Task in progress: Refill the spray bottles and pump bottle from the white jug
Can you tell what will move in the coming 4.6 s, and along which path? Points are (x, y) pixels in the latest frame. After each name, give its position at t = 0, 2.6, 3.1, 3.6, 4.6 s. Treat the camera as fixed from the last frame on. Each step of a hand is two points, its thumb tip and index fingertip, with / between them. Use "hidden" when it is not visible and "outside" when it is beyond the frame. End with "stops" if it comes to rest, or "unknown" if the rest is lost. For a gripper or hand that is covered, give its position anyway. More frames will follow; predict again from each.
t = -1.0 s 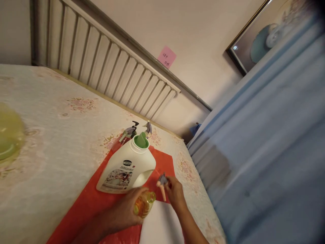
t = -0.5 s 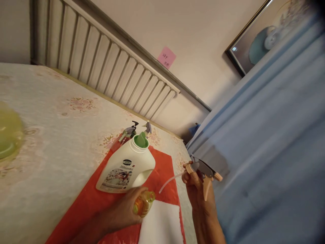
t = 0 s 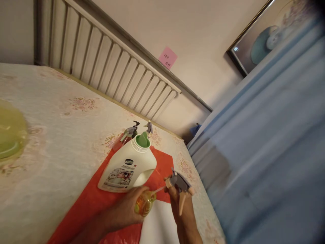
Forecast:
grey and peach trigger spray head: (179, 184) (161, 195) (158, 193) (159, 191) (162, 188)
right hand: (167, 182)/(168, 180) (154, 198)/(152, 196) (153, 196)/(155, 194) (149, 201)/(153, 189) (151, 199)/(151, 190)

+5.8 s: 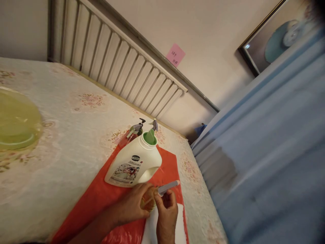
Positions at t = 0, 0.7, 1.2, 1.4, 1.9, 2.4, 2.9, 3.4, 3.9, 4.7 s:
left hand: (146, 212)/(155, 189) (148, 214)/(155, 188) (148, 213)/(156, 189) (148, 214)/(156, 188) (147, 213)/(156, 190) (148, 213)/(157, 189) (147, 213)/(156, 188) (147, 212)/(157, 186) (146, 210)/(155, 185) (156, 198)/(160, 192)
right hand: (156, 195)/(159, 192) (165, 198)/(166, 193) (158, 194)/(158, 188) (158, 194)/(158, 188) (160, 195)/(156, 189) (158, 195)/(157, 190) (159, 195)/(157, 189) (160, 196)/(157, 186) (156, 196)/(158, 189) (157, 196)/(157, 186)

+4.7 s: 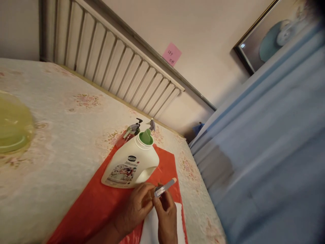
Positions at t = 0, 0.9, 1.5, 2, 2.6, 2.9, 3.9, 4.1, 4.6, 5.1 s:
grey and peach trigger spray head: (165, 188) (164, 188) (163, 187) (164, 187) (164, 188) (164, 189) (163, 189) (163, 189) (163, 189) (162, 197)
left hand: (153, 198)/(157, 192) (153, 199)/(157, 191) (152, 199)/(156, 191) (152, 198)/(156, 193) (150, 200)/(154, 189) (151, 199)/(154, 190) (147, 200)/(151, 184) (143, 194)/(150, 184) (143, 191)/(150, 185) (142, 187)/(149, 187)
right hand: (154, 196)/(155, 186) (155, 196)/(156, 186) (154, 194)/(155, 188) (153, 196)/(155, 191) (153, 195)/(155, 187) (152, 195)/(154, 192) (151, 208)/(155, 190) (144, 213)/(149, 192) (144, 209)/(148, 193) (143, 210)/(148, 197)

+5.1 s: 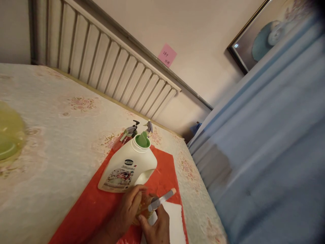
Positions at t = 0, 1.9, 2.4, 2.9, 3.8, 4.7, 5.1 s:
small amber spray bottle body: (145, 207) (171, 155) stops
grey and peach trigger spray head: (161, 200) (181, 147) stops
right hand: (142, 215)/(147, 200) (176, 151)/(178, 150) (185, 199)/(181, 197) (162, 224)/(163, 211) (160, 226)/(160, 213) stops

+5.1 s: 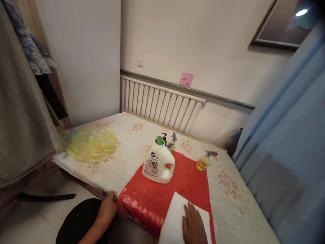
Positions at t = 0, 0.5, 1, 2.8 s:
left hand: (115, 199)/(116, 201) (120, 195)/(119, 201) (119, 198)/(120, 201) (131, 216)/(121, 200)

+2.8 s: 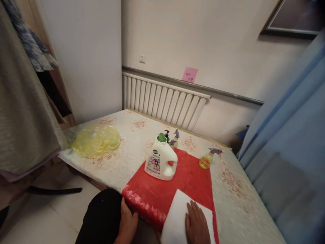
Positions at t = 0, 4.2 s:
pale yellow spray bottle with grey and white trigger: (173, 144) (180, 181)
left hand: (134, 211)/(123, 196) (161, 193)/(157, 177)
right hand: (186, 214)/(188, 204) (188, 173)/(187, 172)

